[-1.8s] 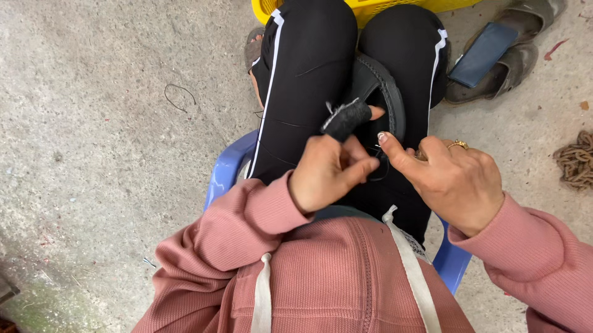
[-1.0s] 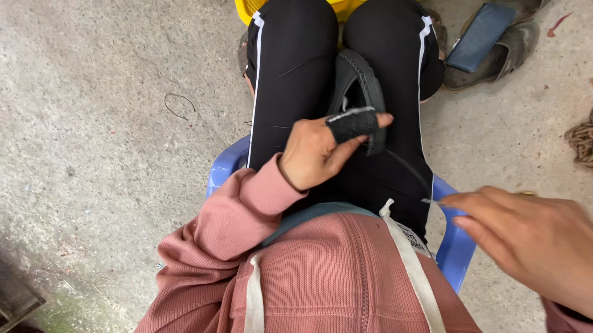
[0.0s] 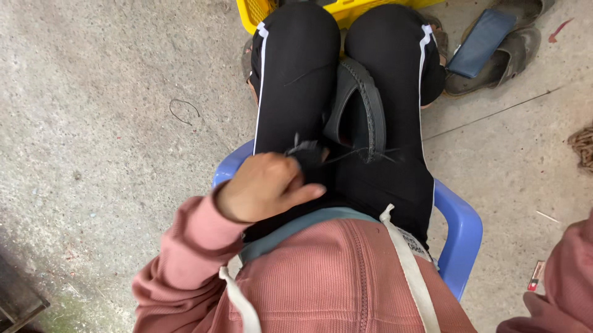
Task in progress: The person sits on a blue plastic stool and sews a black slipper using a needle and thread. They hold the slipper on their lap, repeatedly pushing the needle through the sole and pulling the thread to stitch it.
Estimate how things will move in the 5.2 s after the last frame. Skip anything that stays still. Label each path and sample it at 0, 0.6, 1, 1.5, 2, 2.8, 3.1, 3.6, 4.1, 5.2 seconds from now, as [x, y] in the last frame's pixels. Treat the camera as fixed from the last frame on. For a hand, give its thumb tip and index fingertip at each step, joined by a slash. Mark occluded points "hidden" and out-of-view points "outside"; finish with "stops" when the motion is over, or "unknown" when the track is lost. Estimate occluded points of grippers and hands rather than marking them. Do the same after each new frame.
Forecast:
black slipper: [361, 107] [361, 107] [361, 107] [349, 112] [354, 118] [362, 118] [360, 117] [360, 117] [356, 115] [355, 116]
wooden-handled sewing awl: [434, 179] [445, 187] [488, 134] [385, 137] [394, 176] [392, 172] [399, 176] [398, 170] [459, 220] [543, 145]
black thread: [371, 153] [309, 117] [287, 140] [312, 153] [334, 164] [334, 164] [349, 169] [356, 168] [395, 180] [386, 159]
left hand: [321, 191]/[291, 191] [224, 32]/[256, 32] [370, 180]/[363, 170] [339, 187]/[333, 144] [344, 182]/[333, 128] [371, 180]/[368, 120] [343, 197]/[312, 195] [352, 176]/[355, 136] [347, 157]/[375, 142] [312, 210]/[338, 207]
right hand: [592, 212]/[583, 201] [444, 152]/[441, 178] [492, 97]/[458, 100] [362, 125]/[361, 100] [410, 194]/[385, 164] [387, 187]/[380, 162] [391, 190]/[400, 172] [394, 181]/[379, 158] [460, 237]/[439, 206] [487, 130]/[490, 104]

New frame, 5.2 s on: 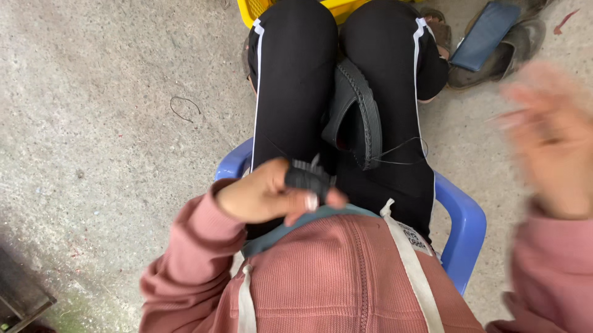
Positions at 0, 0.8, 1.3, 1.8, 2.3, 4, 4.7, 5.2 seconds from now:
black slipper: [358, 111] [358, 111] [358, 111] [365, 101] [357, 119] stops
wooden-handled sewing awl: [549, 137] [490, 143] [401, 161] [398, 152] [394, 178] [416, 207] [399, 216] [463, 180]
black thread: [389, 153] [323, 126] [327, 148] [327, 148] [348, 168] [336, 151] [337, 154] [378, 171]
left hand: [315, 204]/[341, 201] [367, 179]/[333, 174] [312, 144]/[300, 101] [379, 166]/[378, 105] [327, 186]/[341, 165] [355, 216]/[346, 212] [357, 242]/[369, 228] [307, 211]/[274, 209]
right hand: [491, 122]/[495, 95] [452, 139]/[457, 137] [416, 180]/[390, 146] [411, 168]/[396, 145] [390, 186]/[394, 174] [387, 211]/[369, 200] [380, 224]/[355, 189] [572, 129]/[558, 122]

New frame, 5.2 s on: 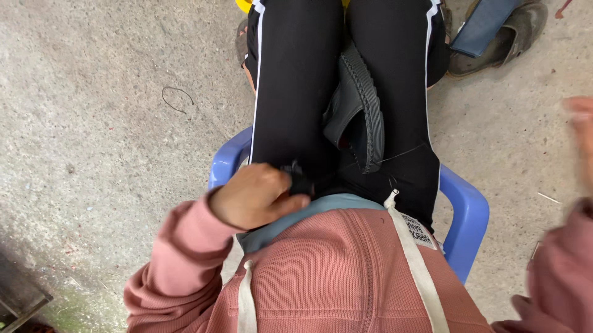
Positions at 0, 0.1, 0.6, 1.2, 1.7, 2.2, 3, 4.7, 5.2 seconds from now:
wooden-handled sewing awl: [469, 167] [480, 160] [454, 191] [408, 170] [403, 165] [399, 160] [401, 160] hidden [424, 182]
black thread: [380, 160] [388, 157] [310, 120] [310, 141] [310, 141] [310, 141] [359, 167] [410, 170] [362, 152]
left hand: [308, 203]/[272, 201] [311, 203]/[341, 198] [206, 20]/[239, 20] [159, 85]/[122, 78] [372, 176]/[369, 101] [384, 174]/[391, 106] [364, 182]/[360, 115] [368, 154]/[388, 137] [357, 160]/[350, 145]
right hand: [581, 112]/[567, 105] [439, 155]/[442, 130] [452, 163]/[458, 187] [412, 184]/[389, 151] [418, 181]/[391, 152] [399, 170]/[400, 161] [402, 154]/[369, 143] unknown

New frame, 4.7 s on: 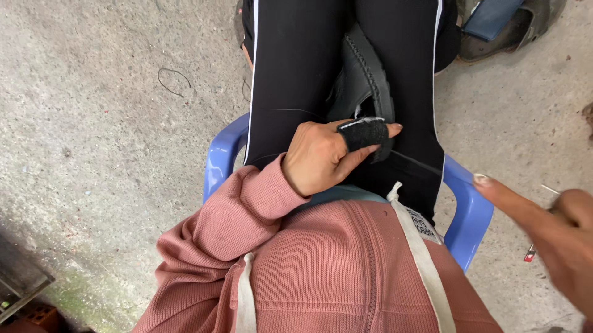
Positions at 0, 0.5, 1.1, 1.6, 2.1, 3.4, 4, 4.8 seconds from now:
black slipper: [367, 91] [373, 90] [373, 90] [373, 90] [373, 90] [368, 74] [377, 61] [377, 61]
wooden-handled sewing awl: hidden [429, 175] [420, 183] [420, 198] [489, 139] [410, 114] [397, 170] [418, 183]
black thread: [415, 162] [364, 141] [338, 86] [341, 105] [400, 153] [322, 133] [292, 109] [278, 99]
left hand: [371, 143]/[393, 126] [359, 150]/[352, 134] [394, 124]/[345, 142] [378, 237]/[393, 217] [326, 186]/[301, 182] [219, 126]/[221, 88] [366, 179]/[355, 154] [312, 160]/[301, 161]

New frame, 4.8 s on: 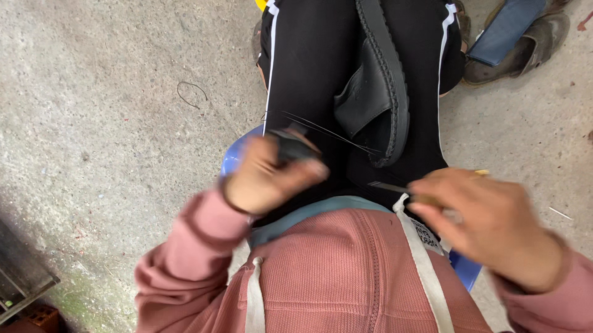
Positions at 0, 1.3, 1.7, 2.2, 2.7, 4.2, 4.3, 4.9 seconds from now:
wooden-handled sewing awl: [419, 196] [425, 166] [415, 153] [421, 159] [432, 161] hidden hidden [476, 174]
black thread: [332, 134] [332, 134] [332, 134] [359, 151] [376, 149] [370, 161] [407, 158] [329, 117]
left hand: [319, 170]/[309, 170] [389, 171]/[399, 110] [396, 171]/[408, 107] [347, 201]/[348, 197] [375, 172]/[378, 119] [327, 195]/[299, 192] [332, 201]/[363, 201] [248, 14]/[291, 21]
right hand: [411, 208]/[413, 191] [439, 175]/[413, 149] [412, 163]/[413, 155] [408, 161]/[417, 142] [432, 166]/[412, 135] unknown

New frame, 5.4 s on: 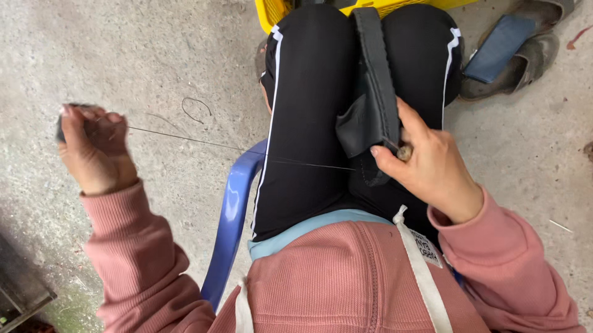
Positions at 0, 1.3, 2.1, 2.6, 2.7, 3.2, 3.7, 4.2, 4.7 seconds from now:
wooden-handled sewing awl: [404, 153] [412, 186] [407, 182] [411, 182] [426, 190] [500, 247] [419, 207] [549, 171] [438, 220]
black thread: [241, 150] [278, 131] [365, 173] [372, 177] [369, 174] [351, 158] [343, 145] [399, 187] [332, 140]
left hand: [71, 107]/[86, 118] [381, 188]/[383, 133] [344, 182]/[346, 180] [364, 182]/[366, 142] [371, 204]/[366, 170] [317, 127]/[332, 107] [388, 240]/[393, 224] [331, 222]/[358, 219] [245, 38]/[274, 40]
right hand: [377, 150]/[388, 95] [428, 196]/[403, 175] [402, 193]/[406, 179] [407, 190]/[395, 164] [437, 188]/[396, 160] [470, 241]/[459, 241] [398, 211]/[372, 196] [516, 151]/[518, 132] [441, 185]/[443, 214]

